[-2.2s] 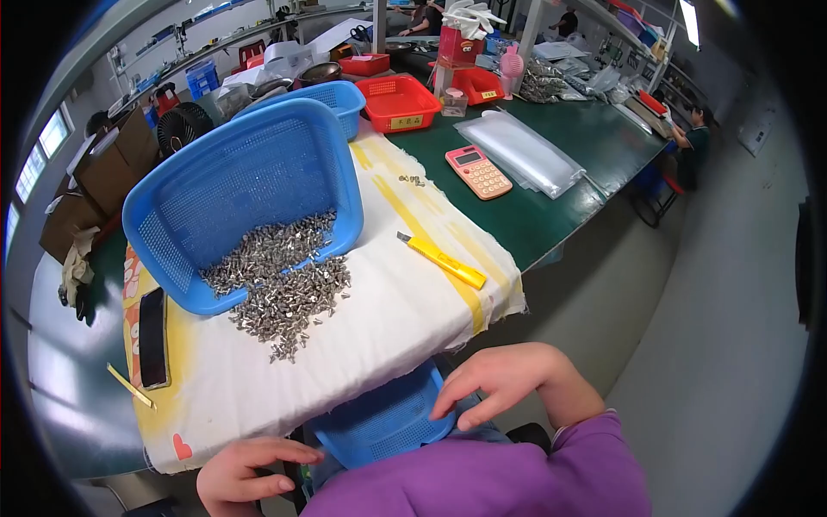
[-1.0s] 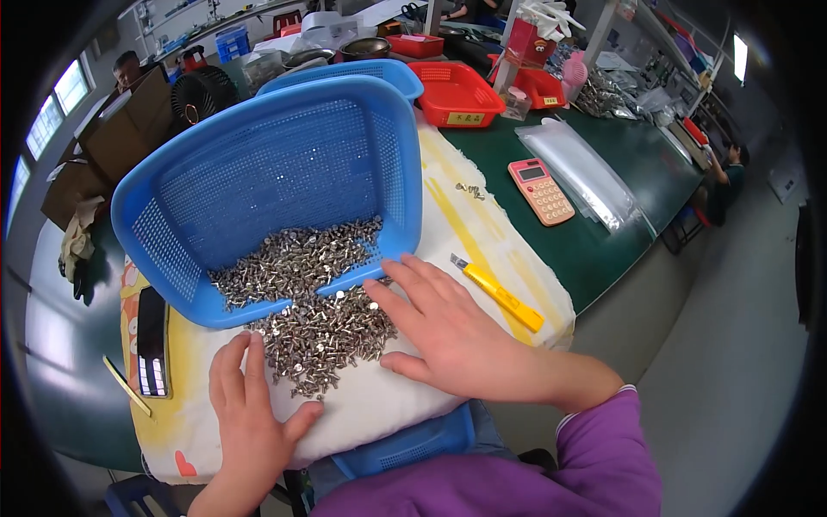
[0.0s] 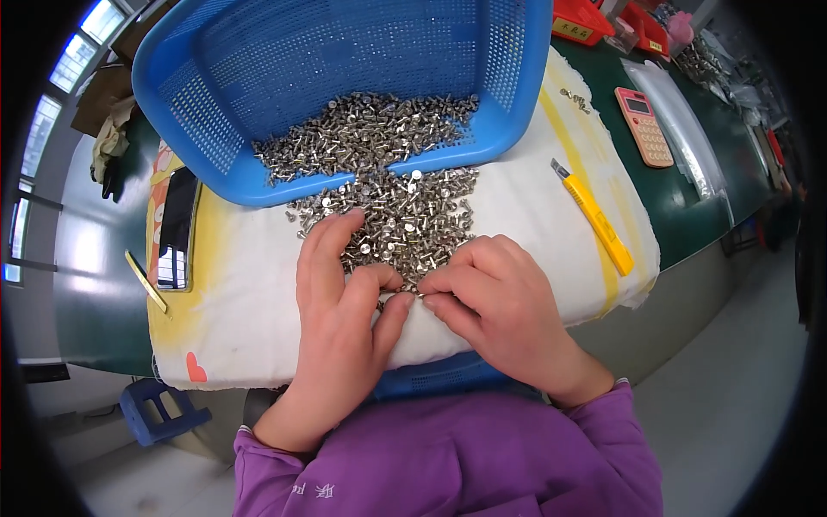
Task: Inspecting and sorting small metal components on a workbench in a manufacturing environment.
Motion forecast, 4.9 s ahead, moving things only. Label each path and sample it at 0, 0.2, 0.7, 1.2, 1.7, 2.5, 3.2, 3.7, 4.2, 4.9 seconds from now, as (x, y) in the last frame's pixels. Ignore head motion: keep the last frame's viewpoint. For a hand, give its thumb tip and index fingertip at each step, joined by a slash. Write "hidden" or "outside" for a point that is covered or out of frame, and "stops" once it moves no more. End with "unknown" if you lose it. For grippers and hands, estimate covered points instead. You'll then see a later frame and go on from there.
small silver rivet: (421, 295) (433, 304) (432, 306) (433, 308) (431, 305) (431, 311) (440, 355) hidden hidden hidden
small silver rivet: hidden hidden (416, 305) (419, 303) (422, 301) (428, 319) (432, 336) hidden hidden hidden
left hand: (394, 302)/(390, 284) (391, 309)/(390, 291) (397, 307)/(402, 296) unknown
right hand: (434, 303)/(433, 291) (443, 306)/(442, 296) (446, 308)/(445, 299) (447, 310)/(451, 302) (444, 310)/(445, 297) (446, 310)/(454, 303) (457, 339)/(457, 335) (464, 303)/(471, 289) (469, 311)/(474, 298) (467, 308)/(467, 298)

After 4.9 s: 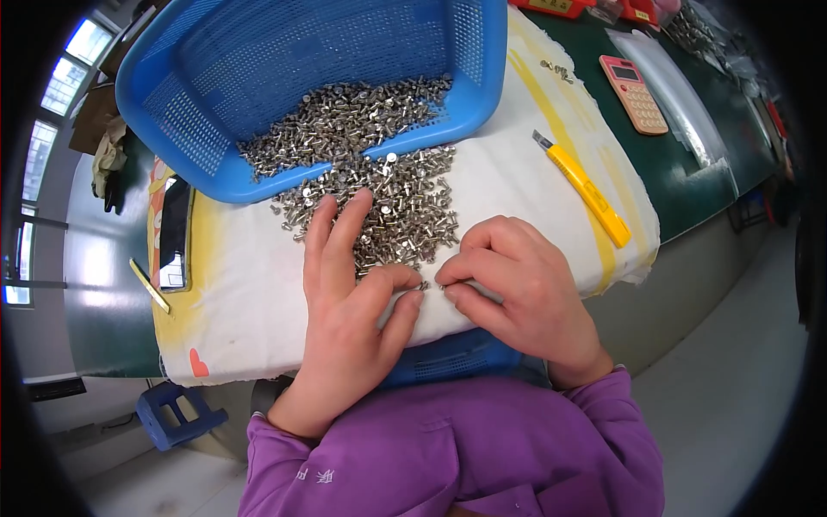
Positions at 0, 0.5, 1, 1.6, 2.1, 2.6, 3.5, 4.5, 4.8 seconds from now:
yellow utility knife: (584, 187) (584, 187) (584, 187) (584, 187) (584, 187) (585, 186) (510, 336) (590, 167) (594, 171)
right hand: (454, 289)/(452, 279) (459, 293)/(459, 284) (460, 293)/(459, 286) (462, 296)/(461, 289) (457, 303)/(463, 293) (562, 231)/(577, 199) (516, 365)/(497, 314) (573, 204)/(583, 173) (454, 299)/(458, 287)

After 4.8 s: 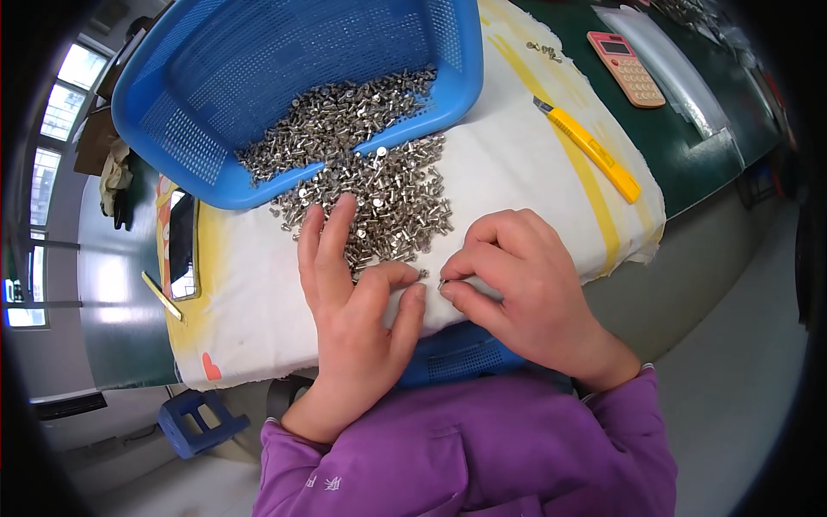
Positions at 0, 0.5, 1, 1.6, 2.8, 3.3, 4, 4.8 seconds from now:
small silver rivet: (442, 282) (444, 308) hidden hidden hidden hidden hidden hidden
small silver rivet: (423, 274) (435, 304) hidden hidden hidden hidden hidden hidden
left hand: (404, 288)/(401, 278) (418, 308)/(418, 298) (400, 281)/(400, 261) (394, 281)/(397, 264) (394, 290)/(387, 279) (382, 290)/(386, 275) (408, 341)/(414, 337) (384, 291)/(387, 268)
right hand: (455, 289)/(457, 276) (457, 303)/(454, 289) (444, 256)/(434, 246) (436, 265)/(432, 257) (433, 274)/(435, 266) (433, 275)/(427, 269) (455, 322)/(452, 323) (424, 271)/(434, 263)

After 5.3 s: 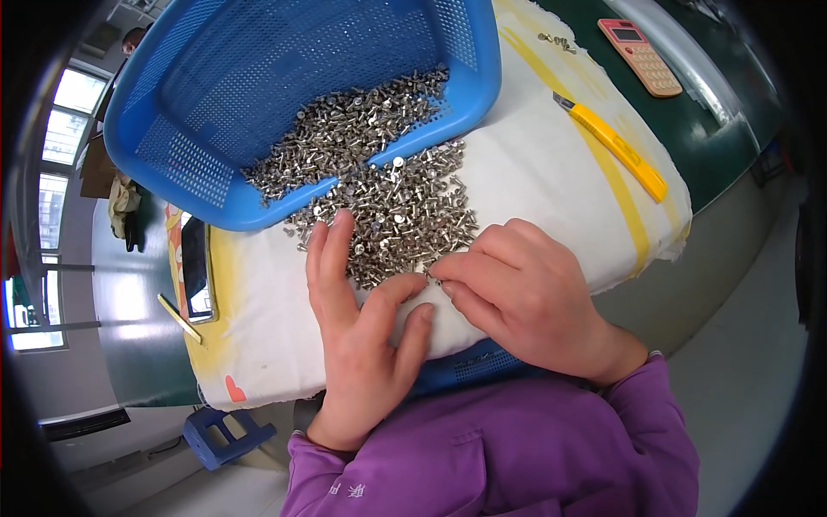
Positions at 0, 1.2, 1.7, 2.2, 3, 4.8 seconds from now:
left hand: (415, 309)/(415, 281) (411, 310)/(418, 294) (409, 309)/(418, 295) (399, 324)/(403, 313) (411, 307)/(414, 293) (395, 315)/(400, 311)
right hand: (459, 290)/(449, 276) (467, 292)/(460, 285) (467, 293)/(455, 282) (479, 309)/(462, 296) (460, 295)/(459, 284) (471, 296)/(461, 293)

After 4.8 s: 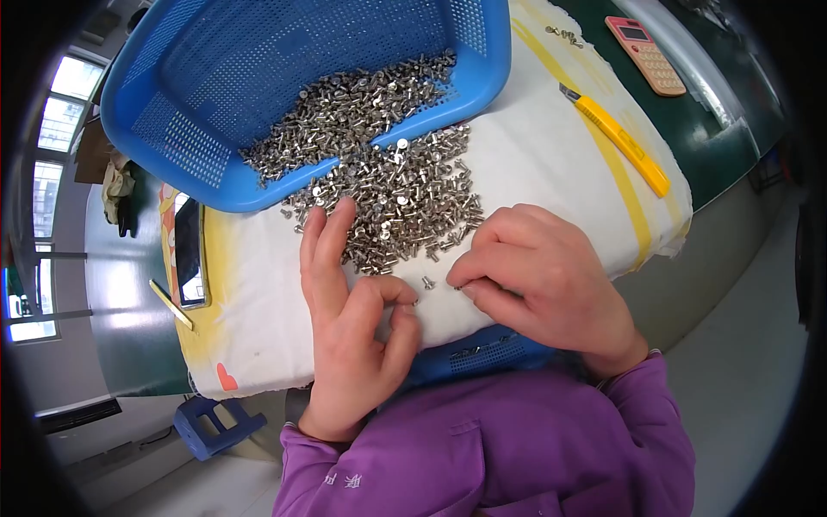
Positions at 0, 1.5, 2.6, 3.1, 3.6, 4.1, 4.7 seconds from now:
right hand: (472, 283)/(463, 279) (446, 273)/(449, 257) (451, 281)/(443, 272) (463, 300)/(447, 293) (464, 292)/(438, 288) (480, 291)/(450, 289) (463, 300)/(427, 285)

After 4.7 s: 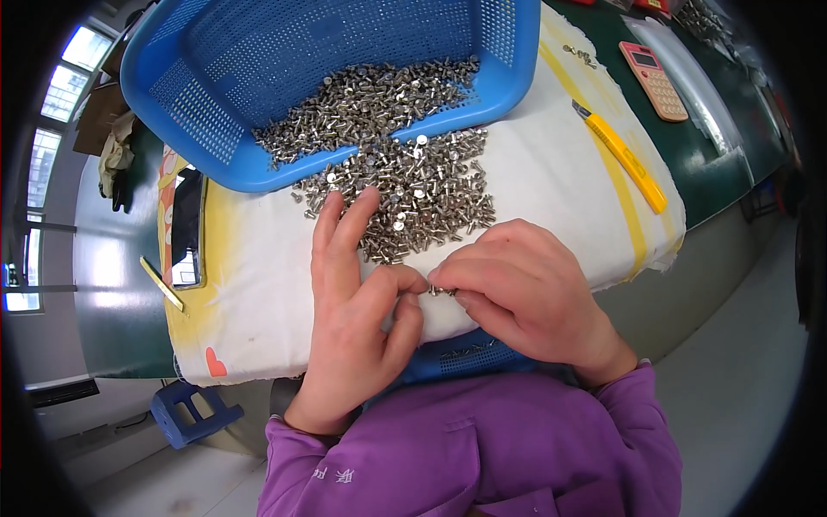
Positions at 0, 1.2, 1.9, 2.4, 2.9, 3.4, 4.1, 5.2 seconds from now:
left hand: (398, 293)/(410, 283) (399, 297)/(415, 286) (403, 336)/(398, 307) (423, 284)/(412, 241) (419, 289)/(418, 270) (407, 287)/(412, 274) (409, 287)/(420, 269) (396, 304)/(409, 286)
right hand: (467, 296)/(437, 278) (464, 286)/(431, 264) (494, 333)/(460, 307) (464, 268)/(456, 235) (462, 275)/(460, 259) (463, 281)/(455, 264) (469, 273)/(455, 260) (462, 285)/(446, 274)

